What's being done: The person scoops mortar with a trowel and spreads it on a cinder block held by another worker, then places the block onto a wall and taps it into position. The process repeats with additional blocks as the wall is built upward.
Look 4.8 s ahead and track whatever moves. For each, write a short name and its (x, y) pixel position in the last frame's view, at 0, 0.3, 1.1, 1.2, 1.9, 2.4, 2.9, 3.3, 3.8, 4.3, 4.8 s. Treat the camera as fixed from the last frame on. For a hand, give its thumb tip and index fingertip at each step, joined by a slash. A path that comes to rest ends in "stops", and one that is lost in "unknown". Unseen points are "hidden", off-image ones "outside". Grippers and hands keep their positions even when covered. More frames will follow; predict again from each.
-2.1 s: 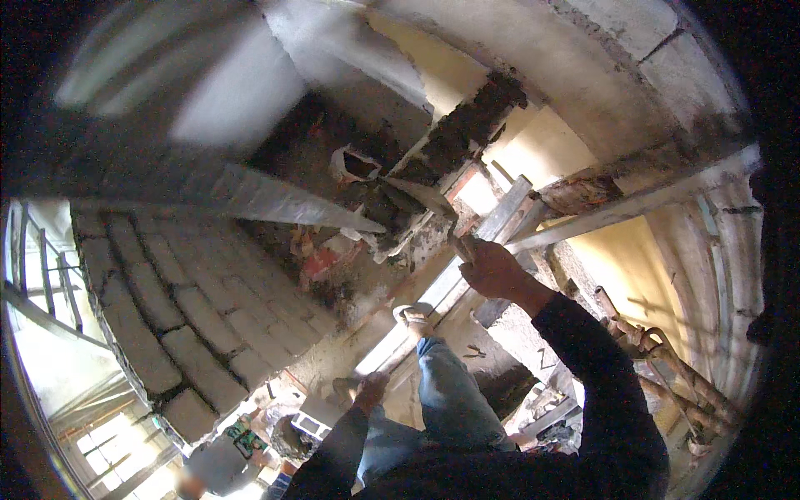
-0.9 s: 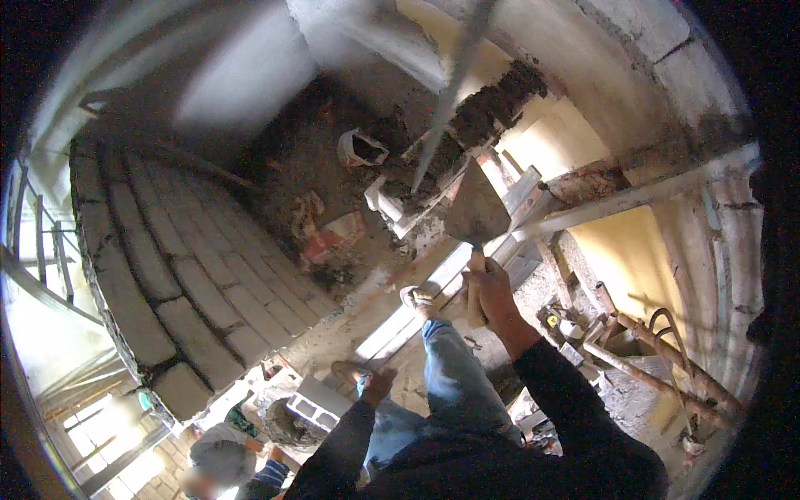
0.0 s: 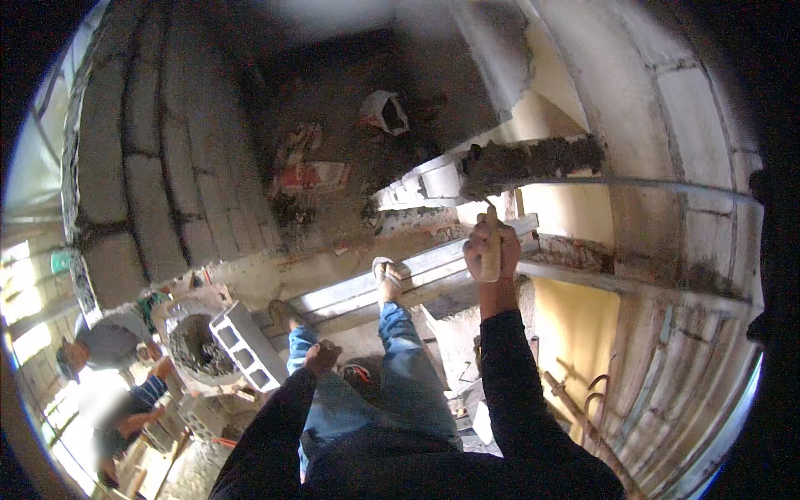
steel trowel with wooden handle: (489, 206) (491, 195) (469, 277) (494, 267) (499, 217) (519, 250) (304, 291) (196, 326) (196, 325) (201, 293) (213, 327)
left hand: (339, 351)/(337, 351) (348, 356)/(347, 355) (341, 348)/(340, 349) (346, 347)/(344, 348) (338, 340)/(337, 339) (384, 325)/(379, 330) (332, 324)/(337, 326) (274, 298)/(283, 291) (240, 304)/(253, 292) (226, 305)/(234, 296) (225, 313)/(234, 302)
right hand: (501, 226)/(487, 208) (498, 216)/(487, 208) (482, 327)/(488, 318) (491, 323)/(497, 319) (487, 252)/(499, 244) (509, 260)/(510, 260) (339, 308)/(335, 304) (202, 307)/(198, 305) (200, 313)/(198, 311) (208, 288)/(208, 281) (220, 323)/(220, 317)

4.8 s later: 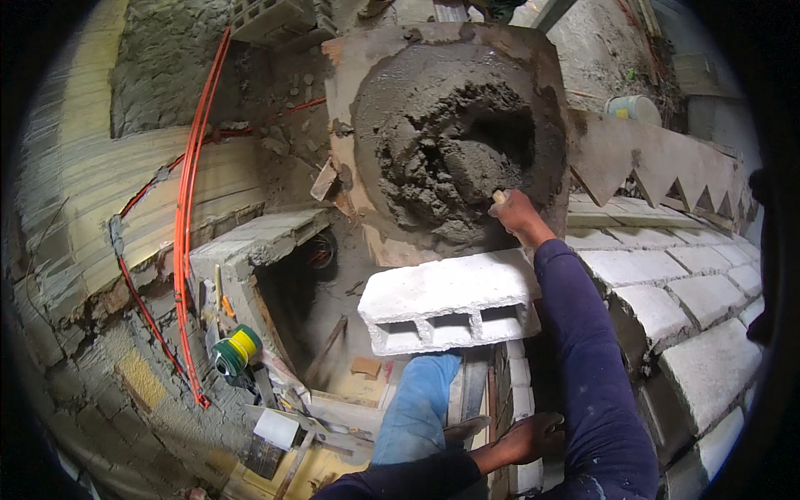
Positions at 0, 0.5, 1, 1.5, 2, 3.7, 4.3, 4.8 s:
steel trowel with wooden handle: (485, 179) (506, 181) (502, 182) (513, 198) (523, 448) outside outside outside
left hand: (561, 438)/(560, 420) (562, 445)/(564, 432) (562, 441)/(565, 427) (542, 447)/(536, 444) (436, 435)/(435, 416) outside/(414, 497) outside outside
right hand: (495, 210)/(503, 211) (522, 232)/(532, 221) (516, 222)/(526, 222) (517, 264)/(526, 261) (503, 485)/(508, 475) outside outside outside

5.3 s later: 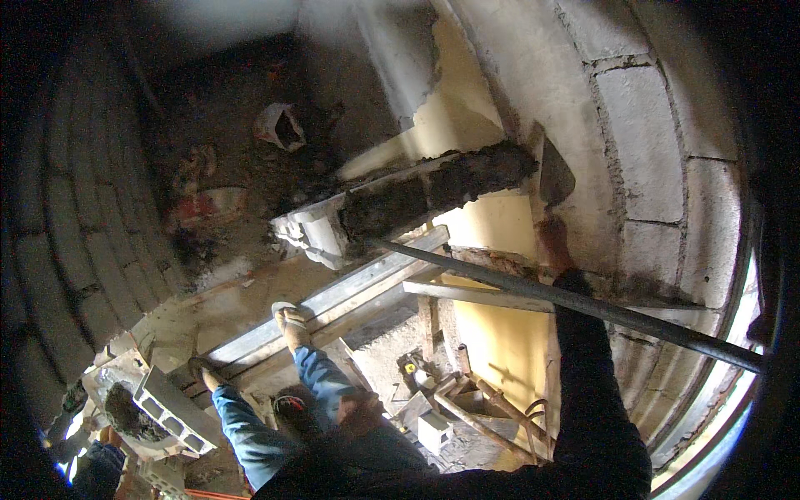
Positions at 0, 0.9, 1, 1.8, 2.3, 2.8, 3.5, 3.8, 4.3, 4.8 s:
steel trowel with wooden handle: (554, 182) (364, 317) (287, 337) (105, 415) (121, 378) (142, 402) (125, 361) (141, 404) (145, 407) (138, 429)
left hand: (378, 412)/(373, 407) (348, 398)/(344, 391) (318, 406)/(317, 395) (147, 389)/(152, 375) (136, 388)/(143, 374) (136, 394)/(142, 379) (136, 398)/(140, 384) (136, 399)/(142, 384) (147, 392)/(151, 381) (175, 388)/(187, 378)
right hand: (538, 223)/(538, 214) (354, 343)/(357, 346) (301, 353)/(306, 336) (95, 401)/(94, 399) (116, 367)/(113, 361) (139, 397)/(138, 390) (130, 357)/(127, 345) (143, 395)/(141, 389) (144, 399)/(144, 392) (141, 422)/(136, 413)

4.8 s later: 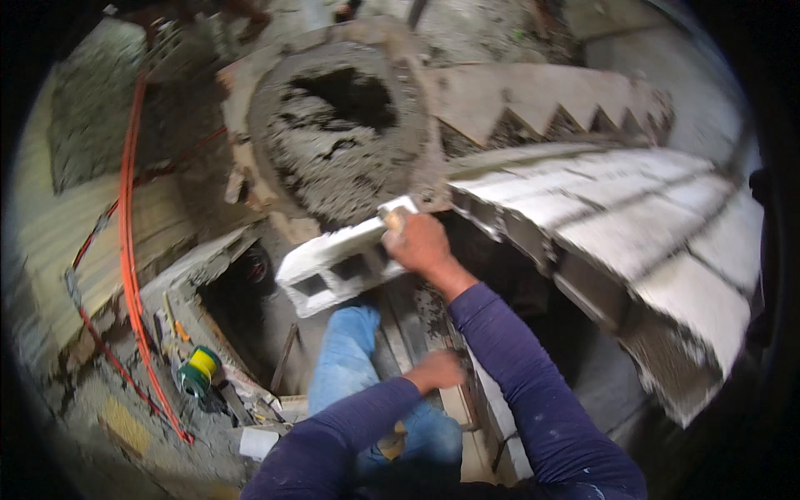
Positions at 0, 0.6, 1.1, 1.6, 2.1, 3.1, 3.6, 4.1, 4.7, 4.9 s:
steel trowel with wooden handle: (356, 190) (485, 438) (460, 493) outside outside (497, 485) (507, 461) (461, 451) (470, 272) (425, 128)
left hand: (469, 370)/(457, 360) (364, 363)/(362, 348) (355, 358)/(355, 345) (378, 374)/(383, 366) (413, 384)/(409, 365) (403, 377)/(398, 364) (402, 387)/(398, 376) (362, 395)/(357, 384) (438, 389)/(430, 375) (471, 370)/(462, 357)
right hand: (389, 234)/(398, 219) (466, 479)/(477, 461) outside outside outside (482, 486)/(479, 484) (490, 458)/(486, 457) (437, 452)/(431, 453) (465, 334)/(472, 322) (459, 185)/(463, 171)

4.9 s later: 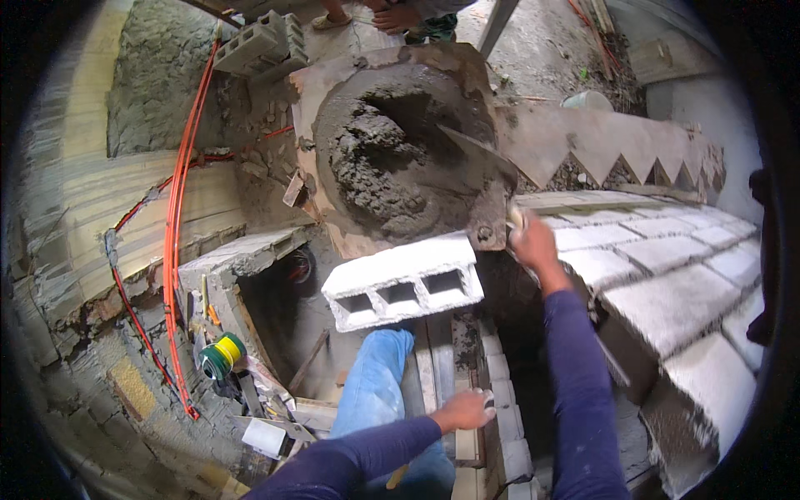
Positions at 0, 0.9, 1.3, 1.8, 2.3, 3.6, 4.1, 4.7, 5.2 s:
steel trowel with wooden handle: (491, 166) (494, 197) (421, 153) (469, 170) (415, 158) outside outside outside outside
left hand: (492, 412)/(487, 398) (519, 399)/(518, 386) (517, 394)/(513, 379) (524, 398)/(521, 385) (522, 391)/(519, 376) (379, 372)/(383, 359) (383, 387)/(387, 369) (390, 398)/(390, 381) (402, 381)/(401, 365)
right hand: (517, 229)/(522, 215) (505, 234)/(508, 233) (423, 184)/(431, 190) (483, 222)/(491, 212) (433, 187)/(443, 193) outside outside outside outside

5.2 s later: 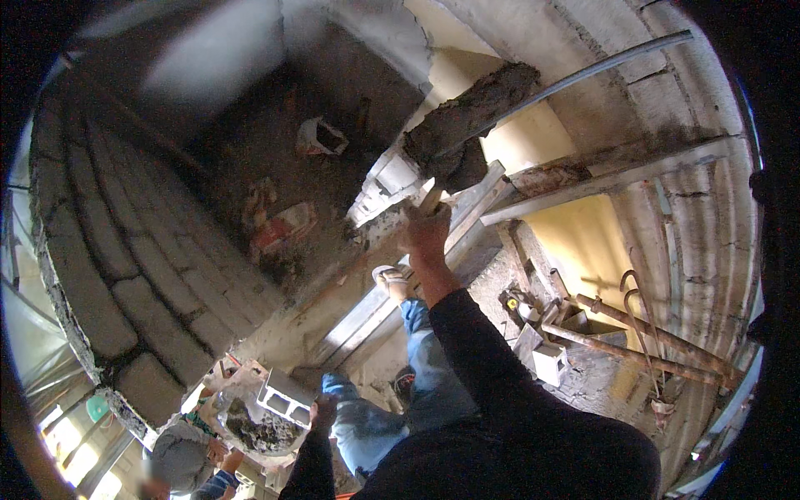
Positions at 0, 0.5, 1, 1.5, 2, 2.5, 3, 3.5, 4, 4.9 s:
steel trowel with wooden handle: (455, 171) (465, 181) (390, 252) (286, 376) (246, 391) (246, 377) (281, 411) (268, 429) (336, 340) (454, 167)
left hand: (337, 399)/(333, 399) (349, 395)/(348, 391) (374, 388)/(374, 389) (349, 355)/(353, 352) (285, 373)/(290, 365) (270, 381)/(276, 371) (269, 379)/(273, 369) (318, 359)/(324, 352) (361, 373)/(356, 372) (357, 368)/(350, 366)
right hand: (404, 201)/(424, 202) (420, 207)/(425, 207) (386, 315)/(386, 314) (309, 365)/(302, 359) (228, 382)/(223, 377) (225, 371)/(221, 368) (267, 404)/(263, 400) (266, 410)/(261, 407) (381, 325)/(370, 311) (482, 213)/(472, 217)

